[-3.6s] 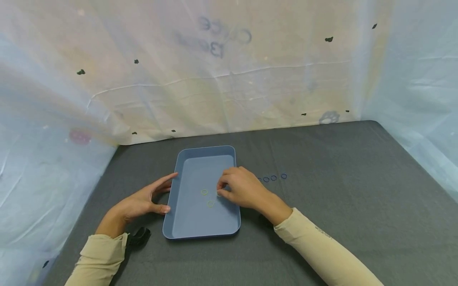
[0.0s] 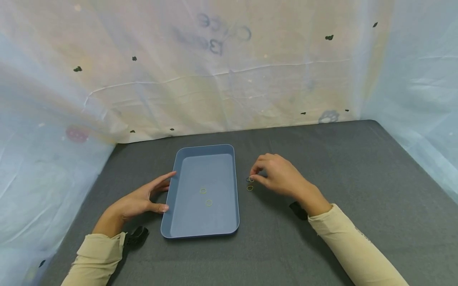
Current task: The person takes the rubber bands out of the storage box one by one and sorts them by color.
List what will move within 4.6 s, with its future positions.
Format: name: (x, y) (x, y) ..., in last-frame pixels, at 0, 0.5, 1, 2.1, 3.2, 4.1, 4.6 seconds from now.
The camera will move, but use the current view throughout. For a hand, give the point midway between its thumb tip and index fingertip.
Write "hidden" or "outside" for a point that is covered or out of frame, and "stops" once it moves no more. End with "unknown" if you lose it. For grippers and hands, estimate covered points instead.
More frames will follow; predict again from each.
yellow rubber band: (250, 180) (254, 178) (256, 180) (258, 186) stops
right hand: (249, 180) (251, 179) (252, 180) (255, 186) (254, 186) (248, 184) (236, 190)

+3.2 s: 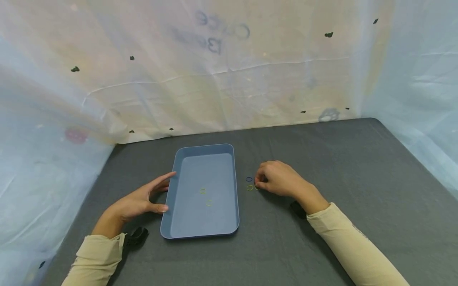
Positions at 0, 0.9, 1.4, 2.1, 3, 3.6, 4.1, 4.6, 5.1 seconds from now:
yellow rubber band: (209, 202) (209, 202) (209, 202) (209, 202) (209, 203) (209, 204) (210, 203) (215, 201) (219, 198)
right hand: (254, 186) (247, 184) (236, 190) (213, 201) (206, 204) (206, 205) (208, 203) (212, 201) (218, 198)

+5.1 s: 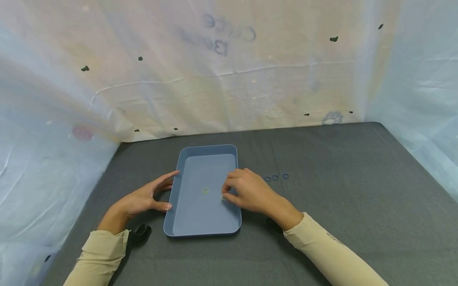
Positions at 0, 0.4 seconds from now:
yellow rubber band: (223, 198) (234, 194)
right hand: (222, 198) (233, 194)

